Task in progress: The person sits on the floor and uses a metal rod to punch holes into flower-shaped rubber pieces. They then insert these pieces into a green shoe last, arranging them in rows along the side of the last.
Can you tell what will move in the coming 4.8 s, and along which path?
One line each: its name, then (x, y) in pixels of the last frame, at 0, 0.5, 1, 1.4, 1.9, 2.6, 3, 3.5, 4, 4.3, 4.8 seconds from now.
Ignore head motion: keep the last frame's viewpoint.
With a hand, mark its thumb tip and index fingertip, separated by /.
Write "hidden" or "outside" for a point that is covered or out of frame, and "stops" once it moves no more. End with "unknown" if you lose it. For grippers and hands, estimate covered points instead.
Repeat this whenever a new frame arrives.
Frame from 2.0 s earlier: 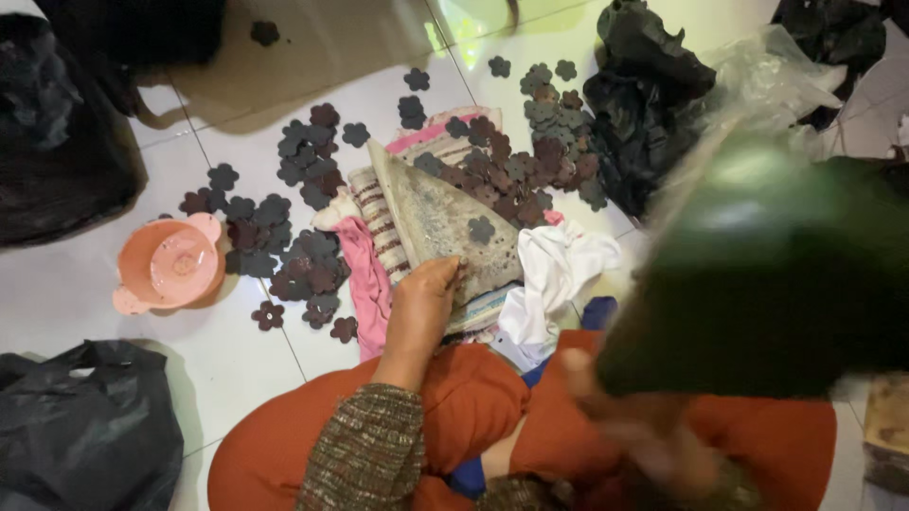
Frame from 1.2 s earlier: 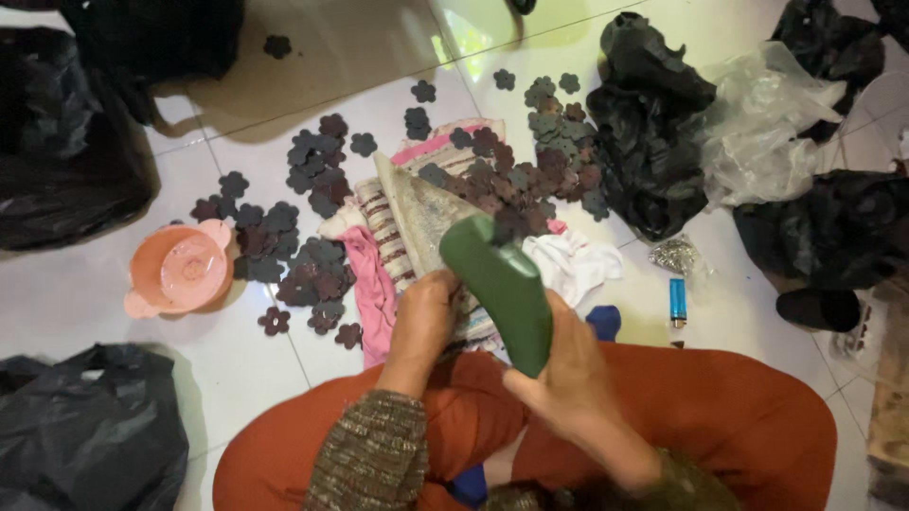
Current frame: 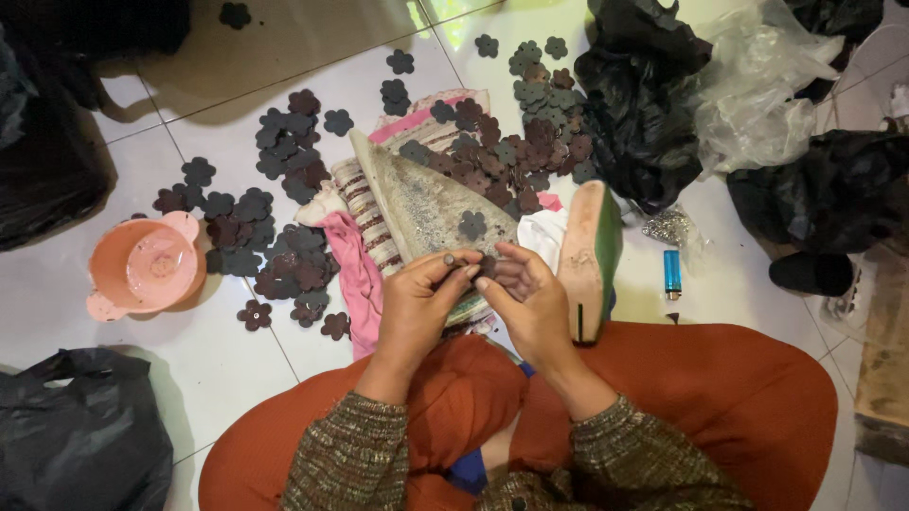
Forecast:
green shoe last: (591, 258) (591, 258) (591, 258) (591, 258) (591, 258) (591, 258) (591, 258) (591, 258) (591, 258) (586, 235) (586, 248)
metal punch rod: (450, 261) (388, 219) (111, 237) (76, 229) (25, 238) (43, 229) (314, 225) (371, 217) (382, 204) (385, 210) (371, 225)
brown rubber flower: (487, 265) (482, 262) (465, 223) hidden hidden hidden hidden hidden hidden hidden hidden
brown rubber flower: hidden hidden hidden hidden hidden (305, 295) (397, 225) (414, 227) (444, 269) stops
left hand: (468, 270)/(474, 258) (399, 222)/(401, 209) (121, 232)/(118, 214) (71, 225)/(75, 205) (13, 232)/(24, 213) (34, 226)/(44, 207) (316, 224)/(329, 222) (375, 211)/(383, 226) (404, 214)/(410, 198) (413, 224)/(416, 214) (388, 233)/(384, 224)
right hand: (481, 283)/(495, 245) (492, 273)/(501, 248) (478, 230)/(478, 209) (292, 318)/(282, 305) (201, 301)/(179, 279) (181, 288)/(175, 287) (335, 203)/(327, 196) (405, 208)/(402, 198) (438, 246)/(438, 236) (539, 223)/(589, 199) (555, 262)/(599, 255)

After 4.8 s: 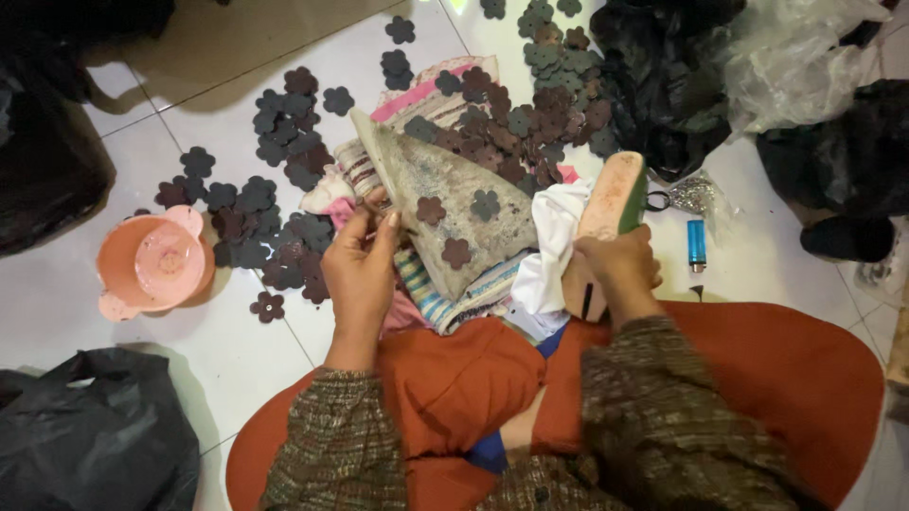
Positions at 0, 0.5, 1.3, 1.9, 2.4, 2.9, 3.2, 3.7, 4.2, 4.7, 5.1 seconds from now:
green shoe last: (608, 220) (601, 191) (613, 199) (611, 200) (594, 171) (504, 265) (555, 219) (523, 248) (513, 253) (521, 245) (555, 248)
metal punch rod: (375, 212) (446, 230) (475, 236) (491, 244) (492, 253) (478, 261) (469, 266) hidden hidden hidden (468, 257)
left hand: (394, 220)/(389, 209) (460, 238)/(460, 220) (484, 243)/(482, 229) (496, 255)/(500, 240) (493, 267)/(498, 253) (471, 278)/(471, 269) (468, 281)/(471, 264) (467, 287)/(478, 264) (473, 276)/(474, 262) (475, 272)/(476, 264) (477, 266)/(471, 254)
right hand: (582, 241)/(630, 230) (592, 231)/(635, 228) (598, 220)/(614, 230) (591, 227)/(621, 233) (592, 263)/(658, 215) (556, 367)/(602, 271) (577, 375)/(625, 263) (555, 373)/(594, 264) (555, 372)/(575, 285) (566, 371)/(596, 293) (586, 370)/(616, 252)

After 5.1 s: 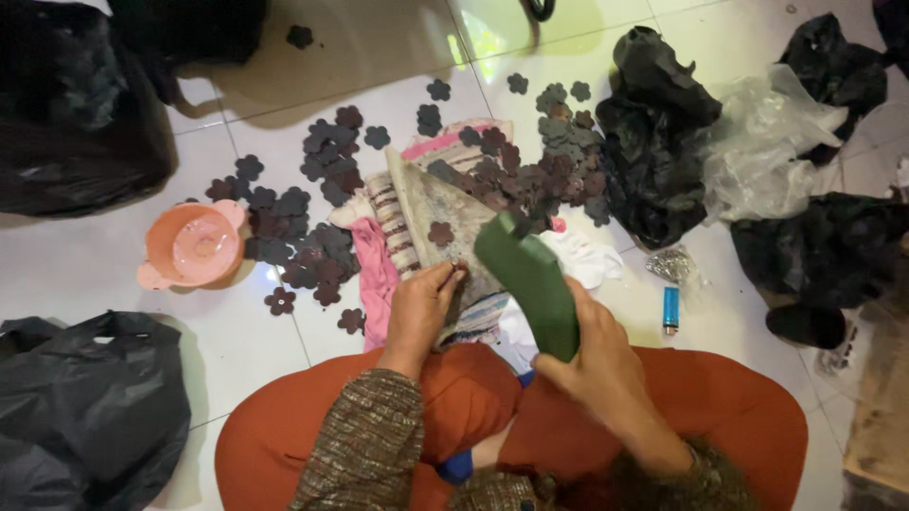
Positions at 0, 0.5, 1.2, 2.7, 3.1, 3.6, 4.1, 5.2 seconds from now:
green shoe last: (531, 281) (512, 318) (533, 285) (666, 213) (495, 257) (476, 233) (467, 232) (480, 262)
metal punch rod: (456, 265) (450, 268) (412, 225) (452, 222) hidden hidden hidden (429, 211)
left hand: (461, 273)/(458, 264) (455, 270)/(457, 261) (424, 219)/(426, 208) (452, 233)/(449, 217) (441, 244)/(450, 227) (426, 232)/(435, 212) (429, 224)/(435, 213) (431, 212)/(427, 204)
right hand: (531, 358)/(563, 272) (532, 394)/(546, 305) (535, 358)/(565, 289) (545, 333)/(565, 295) (501, 340)/(530, 253) (485, 309)/(521, 231) (472, 299)/(503, 227) (478, 324)/(505, 247)

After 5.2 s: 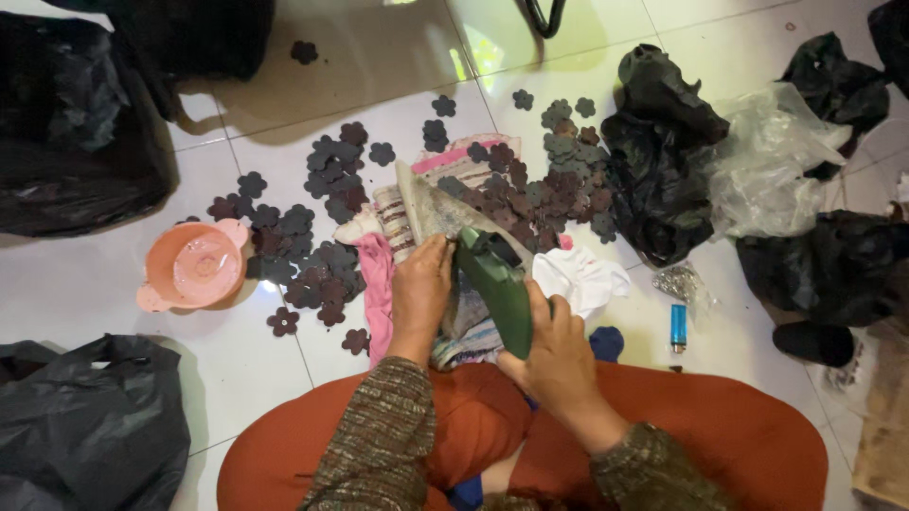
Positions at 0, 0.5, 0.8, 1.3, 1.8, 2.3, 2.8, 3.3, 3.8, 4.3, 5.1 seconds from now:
green shoe last: (497, 287) (510, 272) (545, 242) (574, 252) stops
metal punch rod: (449, 238) (251, 264) (214, 289) (113, 275) (319, 252) (352, 274) (352, 264) (349, 265) (257, 226) (160, 235) (128, 237)
dark gray rubber flower: (500, 257) (500, 257) (500, 257) (500, 257) (500, 257) (490, 259) (487, 254) (483, 247) (479, 252) hidden hidden
brown rubber flower: (467, 289) (467, 289) (467, 289) (467, 289) (467, 289) (467, 289) (466, 279) (529, 201) hidden hidden hidden
brown rubber flower: hidden (442, 256) (442, 256) (422, 247) (505, 231) hidden hidden hidden hidden hidden hidden
left hand: (451, 239)/(447, 231) (265, 257)/(269, 242) (227, 284)/(225, 268) (117, 269)/(114, 250) (328, 259)/(330, 253) (359, 283)/(362, 277) (355, 277)/(359, 275) (352, 273)/(356, 272) (279, 227)/(281, 218) (166, 231)/(170, 220) (133, 232)/(136, 220)
right hand: (501, 356)/(531, 276) (503, 363)/(538, 285) (506, 313)/(564, 263) (401, 253)/(399, 226) (485, 233)/(487, 213) (474, 270)/(480, 257) (456, 283)/(452, 260) (502, 227)/(521, 189) (475, 262)/(479, 239) (459, 214)/(480, 177) (263, 290)/(257, 253)

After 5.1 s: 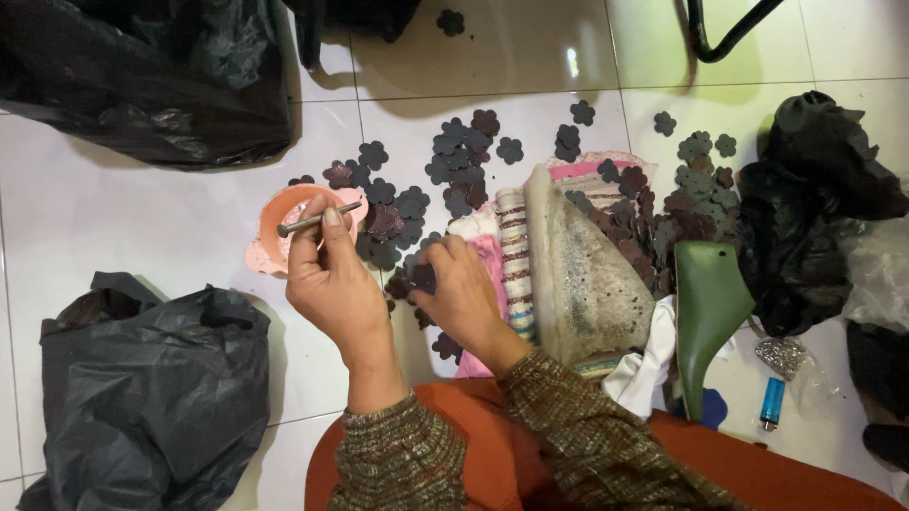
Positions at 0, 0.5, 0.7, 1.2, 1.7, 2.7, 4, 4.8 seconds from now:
metal punch rod: (320, 217) (324, 218) (338, 216) (572, 290) (570, 295) (572, 300) (557, 290) (549, 277)
brown rubber flower: hidden hidden (424, 288) (574, 312) (562, 311) (573, 353) stops
brown rubber flower: hidden hidden hidden hidden hidden (602, 302) (569, 320) (571, 321)
brown rubber flower: hidden hidden hidden hidden hidden (548, 323) (537, 307) (561, 286)
left hand: (330, 214)/(328, 197) (334, 214)/(333, 198) (348, 214)/(351, 200) (599, 305)/(591, 324) (594, 311)/(579, 316) (592, 330)/(575, 324) (582, 311)/(566, 307) (564, 298)/(564, 291)
right hand: (413, 295)/(420, 253) (419, 304)/(411, 267) (422, 310)/(434, 292) (618, 340)/(635, 304) (660, 348)/(665, 336) (662, 316)/(672, 303) (634, 329)/(639, 308) (634, 301)/(637, 283)

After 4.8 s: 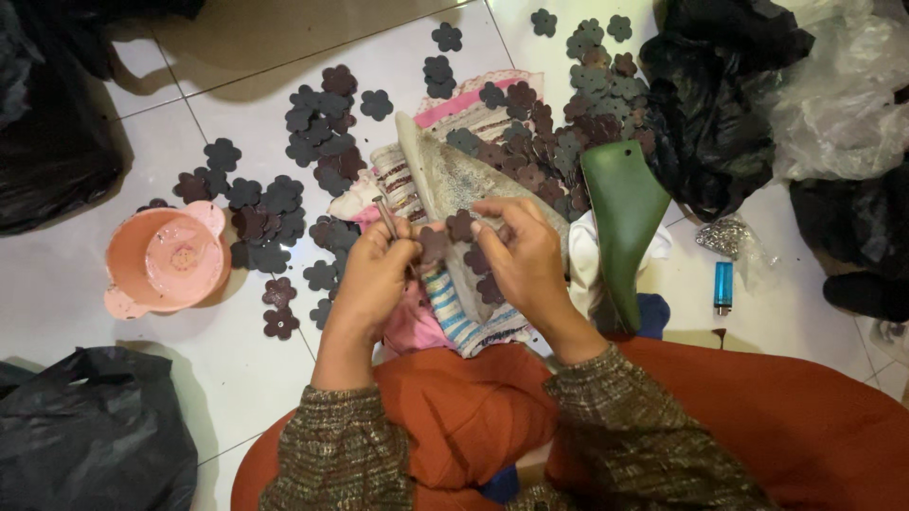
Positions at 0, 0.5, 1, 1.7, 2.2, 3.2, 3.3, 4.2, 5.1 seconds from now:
green shoe last: (623, 217) (623, 217) (623, 217) (628, 217) (654, 215) (600, 179) (599, 178) (571, 197) (683, 154)
metal punch rod: (392, 227) (397, 231) (292, 216) (414, 233) (445, 215) (456, 195) (456, 195) (485, 185) (474, 182)
brown rubber flower: (432, 243) (434, 255) (452, 194) (455, 195) (455, 195) (455, 195) (455, 195) hidden hidden
left hand: (416, 244)/(414, 237) (413, 248)/(420, 240) (293, 202)/(310, 198) (423, 233)/(427, 213) (458, 211)/(450, 192) (469, 195)/(461, 179) (471, 197)/(462, 181) (493, 195)/(485, 180) (482, 191)/(472, 178)
right hand: (477, 227)/(477, 207) (445, 257)/(447, 240) (440, 183)/(440, 169) (597, 287)/(645, 273) (617, 278)/(648, 248) (588, 256)/(637, 210) (588, 257)/(636, 210) (590, 284)/(644, 193) (636, 276)/(675, 200)

